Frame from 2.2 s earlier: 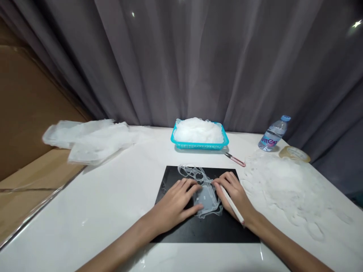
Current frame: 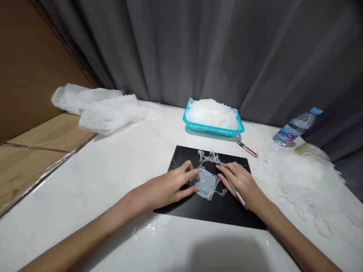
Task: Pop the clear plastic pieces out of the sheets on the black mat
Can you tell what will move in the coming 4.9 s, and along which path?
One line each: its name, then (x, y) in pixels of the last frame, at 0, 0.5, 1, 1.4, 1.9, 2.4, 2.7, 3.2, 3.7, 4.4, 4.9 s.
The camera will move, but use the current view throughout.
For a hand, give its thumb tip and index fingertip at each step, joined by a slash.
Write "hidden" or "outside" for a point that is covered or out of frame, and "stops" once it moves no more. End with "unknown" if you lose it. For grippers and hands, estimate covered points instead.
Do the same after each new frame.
clear square plastic piece: (205, 184) (208, 185) (206, 187) (204, 181) (205, 180) (206, 180) (207, 181) (207, 181) (205, 178) (207, 172) (208, 172)
stringy clear plastic trim: (212, 160) (214, 159) (220, 164) stops
flat white craft knife: (236, 193) (239, 188) (243, 203) (232, 202) (233, 206) (234, 219) (236, 224) (236, 223) (225, 218) (227, 213) (228, 216)
left hand: (198, 188)/(200, 183) (202, 188)/(206, 187) (199, 191)/(210, 187) (199, 191)/(208, 182) (199, 190)/(208, 185) (200, 191)/(205, 191) (199, 192)/(205, 189) (199, 191)/(206, 189) (200, 189)/(207, 179) (211, 180)/(209, 185) (205, 184)/(204, 187)
right hand: (222, 174)/(214, 167) (226, 173)/(217, 167) (218, 198)/(213, 200) (208, 196)/(207, 196) (209, 199)/(207, 199) (209, 199)/(207, 203) (210, 198)/(209, 204) (212, 199)/(209, 203) (206, 196)/(201, 189) (213, 187)/(207, 176) (212, 189)/(205, 181)

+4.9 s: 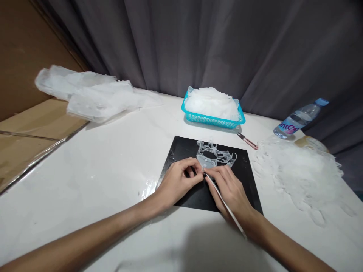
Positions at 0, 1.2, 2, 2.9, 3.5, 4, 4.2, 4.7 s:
clear square plastic piece: (206, 163) (200, 163) (196, 171) (199, 162) (202, 163) (199, 165) (199, 165) (198, 169)
stringy clear plastic trim: (217, 154) (216, 160) (210, 157) (214, 159) (213, 153) (212, 153) stops
flat white craft knife: (226, 206) (259, 196) (234, 200) (240, 213) (244, 207) stops
left hand: (203, 175)/(201, 178) (206, 165)/(200, 166) (202, 161)/(196, 167) (207, 156)/(199, 156) (213, 171)/(199, 168) (210, 173)/(196, 168) (210, 173)/(192, 167) (213, 176)/(207, 170)
right hand: (210, 180)/(203, 172) (234, 166)/(223, 158) (218, 172)/(215, 177) (214, 179)/(216, 183) (216, 175)/(214, 177) (217, 175)/(215, 180) (217, 175)/(215, 179) (217, 178)/(215, 182)

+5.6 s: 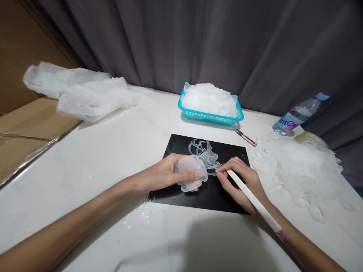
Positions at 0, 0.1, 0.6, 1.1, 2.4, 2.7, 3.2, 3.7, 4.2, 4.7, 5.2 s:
clear square plastic piece: (191, 173) (192, 173) (190, 176) (192, 181) (189, 188) (190, 187) (190, 189) (191, 186) (188, 178) (193, 183) (194, 179)
stringy clear plastic trim: (206, 155) (207, 155) (204, 154) (205, 155) (204, 158) (204, 153) (203, 153) (204, 154) (218, 157) (218, 160) hidden
flat white craft knife: (252, 199) (253, 199) (238, 205) (244, 202) (241, 202) (238, 198) (237, 196) (242, 194) (260, 180) (246, 183) (330, 151)
left hand: (206, 175)/(200, 184) (206, 175)/(199, 184) (205, 177)/(196, 179) (208, 182)/(196, 183) (206, 184)/(199, 184) (204, 177)/(196, 187) (205, 179)/(198, 191) (204, 178)/(193, 185) (196, 169)/(192, 176) (202, 167)/(199, 175) (192, 146)/(200, 170)
right hand: (221, 173)/(219, 176) (221, 174)/(219, 175) (206, 187)/(204, 179) (207, 182)/(208, 186) (220, 173)/(211, 170) (205, 180)/(206, 181) (205, 182)/(205, 184) (210, 179)/(213, 185) (238, 156)/(236, 152) (229, 160)/(225, 157) (305, 137)/(306, 138)

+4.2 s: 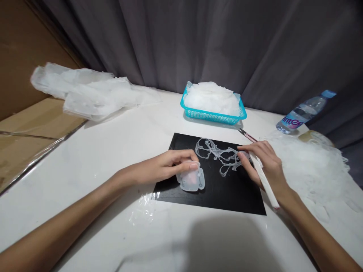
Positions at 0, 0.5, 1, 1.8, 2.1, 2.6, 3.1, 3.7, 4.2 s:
clear square plastic piece: (191, 177) (196, 181) (197, 177) (204, 177) (210, 184) (203, 183) (207, 192) (211, 185) (216, 185)
flat white craft knife: (263, 179) (249, 182) (336, 150) (245, 199) (247, 209) (257, 214) (259, 221) (258, 222) (242, 185)
left hand: (198, 168)/(195, 174) (204, 166)/(201, 173) (194, 145)/(203, 168) (208, 179)/(209, 162) (208, 181)/(204, 174) (209, 173)/(205, 176) (211, 185)/(212, 187) (209, 187)/(218, 186) (201, 188)/(221, 187)
right hand: (241, 155)/(238, 151) (232, 159)/(228, 156) (309, 136)/(311, 137) (223, 172)/(217, 156) (219, 176)/(216, 172) (223, 180)/(220, 178) (221, 185)/(219, 180) (223, 183)/(220, 180) (232, 162)/(224, 155)

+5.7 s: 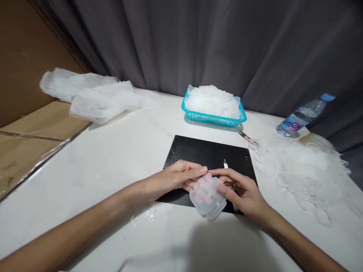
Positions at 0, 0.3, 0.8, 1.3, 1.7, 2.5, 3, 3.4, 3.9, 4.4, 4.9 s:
clear square plastic piece: (208, 196) (231, 161) hidden hidden hidden hidden hidden hidden hidden hidden hidden
clear molded plastic sheet: hidden hidden hidden hidden hidden (99, 101) (93, 101) (82, 90) (92, 103) (155, 148) (172, 162)
left hand: (212, 168)/(210, 188) (201, 153)/(209, 173) (183, 140)/(186, 151) (148, 120)/(147, 122) (92, 108)/(91, 104) (102, 116)/(103, 111) (121, 119)/(122, 114) (60, 83)/(46, 74) (127, 119)/(129, 112) (183, 169)/(192, 168) (181, 168)/(182, 144)
right hand: (221, 185)/(209, 177) (243, 157)/(239, 150) (299, 144)/(300, 152) (300, 140)/(315, 139) unknown

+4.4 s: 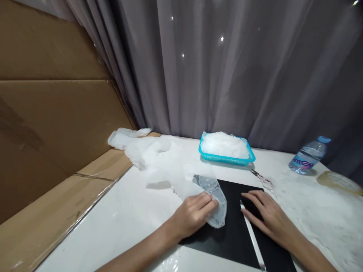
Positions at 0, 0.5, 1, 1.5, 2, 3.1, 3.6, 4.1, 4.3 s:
clear molded plastic sheet: (187, 185) (199, 198) (194, 194) (194, 198) (205, 205) (194, 204) (196, 202) (194, 194) (190, 189)
pink-handled snips: (261, 177) (261, 177) (261, 177) (261, 177) (261, 177) (262, 179) (256, 186) (252, 187) (250, 193)
left hand: (210, 205)/(217, 205) (208, 204)/(207, 182) (172, 173)/(157, 178) (174, 175)/(172, 160) (172, 184)/(171, 172) (172, 170)/(161, 168) (211, 178)/(202, 176) (212, 152)/(205, 153) (194, 143)/(185, 144)
right hand: (246, 210)/(242, 196) (244, 212)/(230, 205) (245, 217)/(236, 218) (229, 219)/(226, 205) (249, 198)/(245, 193) (263, 180)/(262, 180) (261, 183)/(261, 184) (257, 187)/(259, 189) (250, 192)/(250, 192)

